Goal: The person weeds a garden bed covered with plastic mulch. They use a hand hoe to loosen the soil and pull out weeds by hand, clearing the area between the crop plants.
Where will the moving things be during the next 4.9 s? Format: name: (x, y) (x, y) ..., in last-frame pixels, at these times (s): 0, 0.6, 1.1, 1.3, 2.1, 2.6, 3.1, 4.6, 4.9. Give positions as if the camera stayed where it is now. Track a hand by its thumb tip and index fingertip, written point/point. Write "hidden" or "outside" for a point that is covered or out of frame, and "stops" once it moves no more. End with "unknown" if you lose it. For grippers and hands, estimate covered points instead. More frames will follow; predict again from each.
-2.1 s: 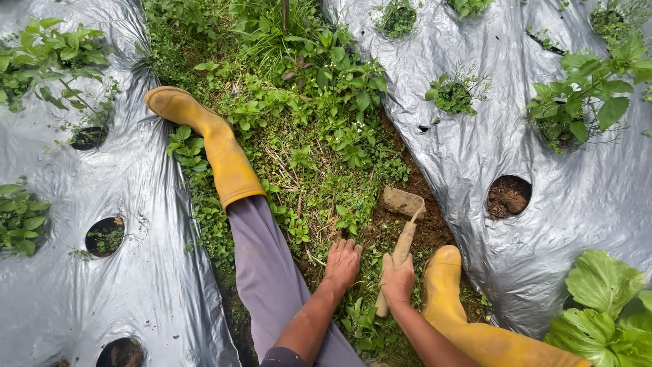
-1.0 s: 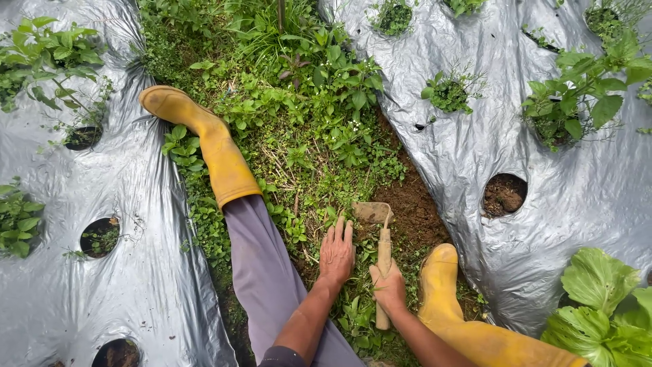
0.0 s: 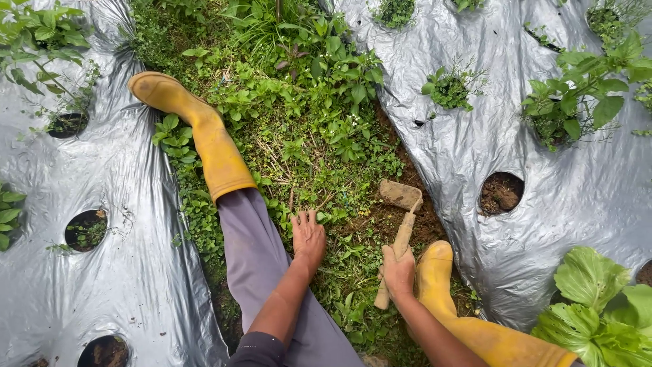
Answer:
hand hoe with wooden handle: (404, 230) (384, 239) (382, 236) (379, 235) (376, 231) (373, 232) (372, 227) (375, 236) (370, 246)
left hand: (311, 240)/(309, 238) (329, 231)/(344, 214) (332, 232)/(335, 217) (336, 226)/(334, 226) (338, 230)/(335, 230) (337, 232)/(333, 232) (337, 234)/(333, 233) (345, 248)/(342, 245) (348, 247)/(344, 239)
right hand: (383, 247)/(387, 248) (367, 256)/(370, 258) (366, 253)/(371, 255) (364, 252)/(370, 253) (360, 252)/(366, 253) (361, 250)/(367, 253) (362, 246)/(366, 247) (362, 252)/(367, 254) (360, 267)/(364, 265)

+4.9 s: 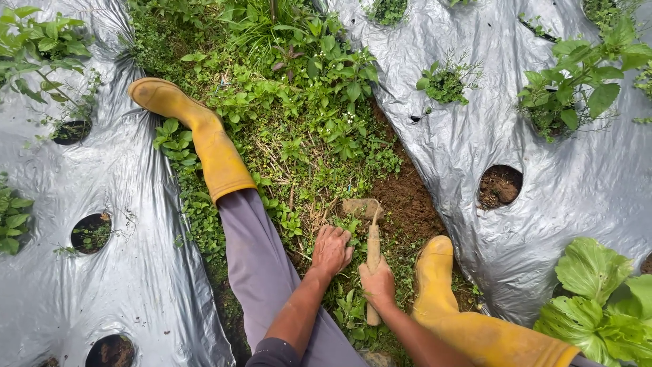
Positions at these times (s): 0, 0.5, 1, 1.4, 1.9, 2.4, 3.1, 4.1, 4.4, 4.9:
hand hoe with wooden handle: (373, 246) (367, 264) (369, 261) (384, 246) (384, 253) (379, 256) (386, 251) (382, 258) (377, 268) (377, 274)
left hand: (351, 247)/(347, 240) (351, 246)/(353, 239) (330, 251)/(341, 232) (328, 252)/(341, 235) (351, 247)/(350, 231) (355, 252)/(351, 237) (352, 259)/(351, 240) (360, 281)/(347, 267) (359, 282)/(348, 268) (351, 278)/(350, 267)
right hand: (363, 267)/(367, 265) (356, 284)/(361, 285) (356, 281)/(360, 281) (369, 266)/(372, 266) (371, 273)/(373, 274) (365, 276)/(368, 278) (369, 268)/(372, 270) (372, 285)/(374, 288) (371, 299)/(373, 300) (377, 312)/(386, 309)

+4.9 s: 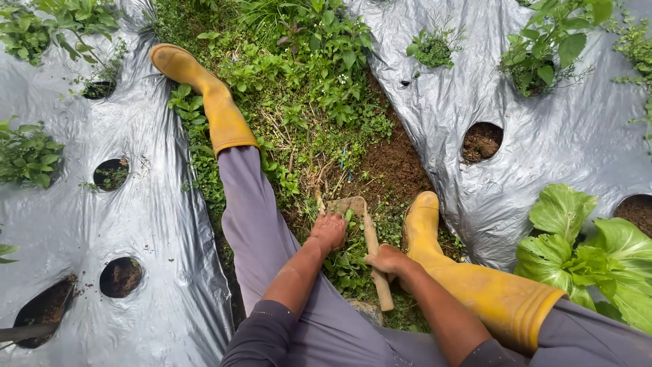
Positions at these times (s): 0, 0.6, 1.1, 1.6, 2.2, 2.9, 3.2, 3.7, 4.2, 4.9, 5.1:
left hand: (344, 236)/(344, 227) (352, 209)/(354, 199) (350, 180)/(347, 178) (350, 192)/(347, 180) (348, 193)/(347, 182) (337, 183)/(336, 167) (339, 184)/(336, 168) (337, 181)/(337, 168) (341, 185)/(338, 172) stops
right hand: (365, 260)/(375, 261) (376, 214)/(382, 217) (378, 196)/(384, 189) (369, 181)/(370, 167) (381, 141)/(387, 145) (366, 168)/(363, 158) (364, 165)/(366, 157) (354, 164)/(357, 154) (357, 162)/(357, 150) (348, 161)/(353, 148) (351, 170)/(353, 155)

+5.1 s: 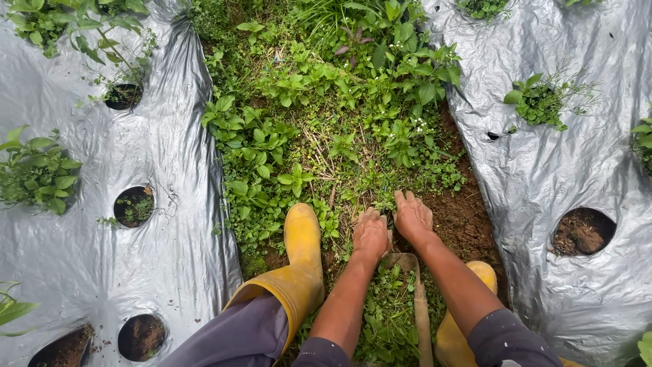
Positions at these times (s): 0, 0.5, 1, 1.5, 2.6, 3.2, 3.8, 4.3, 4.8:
right hand: (398, 214)/(402, 196) (408, 219)/(423, 202) (417, 198)/(425, 185) (424, 208)/(446, 193) (430, 190)/(443, 166) (418, 208)/(432, 202) (393, 201)/(401, 179) (391, 197)/(401, 185) (379, 193)/(385, 180)

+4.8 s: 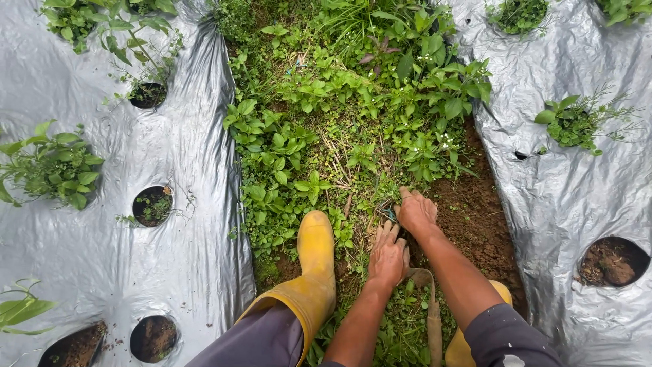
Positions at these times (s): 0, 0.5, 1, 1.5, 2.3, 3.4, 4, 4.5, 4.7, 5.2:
hand hoe with wooden handle: (433, 314) (433, 314) (433, 314) (433, 314) (438, 318) (373, 269) (349, 256) (353, 254) (354, 253) (362, 249)
left hand: (408, 250)/(405, 245) (382, 244)/(361, 224) (394, 253)/(379, 234) (400, 269)/(386, 241) (377, 262)/(370, 234) (378, 279)/(368, 273) (358, 265)/(349, 263) (361, 265)/(351, 264) (361, 266)/(353, 265) (365, 264)/(358, 261)
right hand: (394, 205)/(401, 192) (395, 227)/(402, 216) (424, 249)/(439, 241) (434, 263)/(449, 238) (428, 287)/(440, 266) (381, 241)/(388, 242) (375, 249)/(380, 236) (410, 260)/(420, 248) (416, 265)/(424, 249) (393, 269)/(392, 236)

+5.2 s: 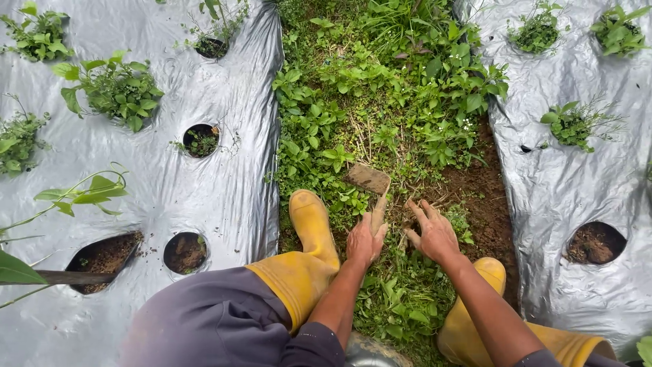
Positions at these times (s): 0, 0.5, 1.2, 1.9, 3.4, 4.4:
hand hoe with wooden handle: (378, 215) (429, 222) (459, 229) (454, 227) stops
left hand: (382, 223)/(374, 223) (432, 237)/(425, 228) (415, 245)/(414, 235) (417, 246)/(414, 236) (370, 217)/(367, 209) (372, 227)/(369, 216)
right hand: (406, 231)/(409, 203) (432, 212)/(432, 214) (465, 215)/(471, 221) (452, 193)/(461, 188) (395, 207)/(396, 205) (376, 210)/(380, 196)

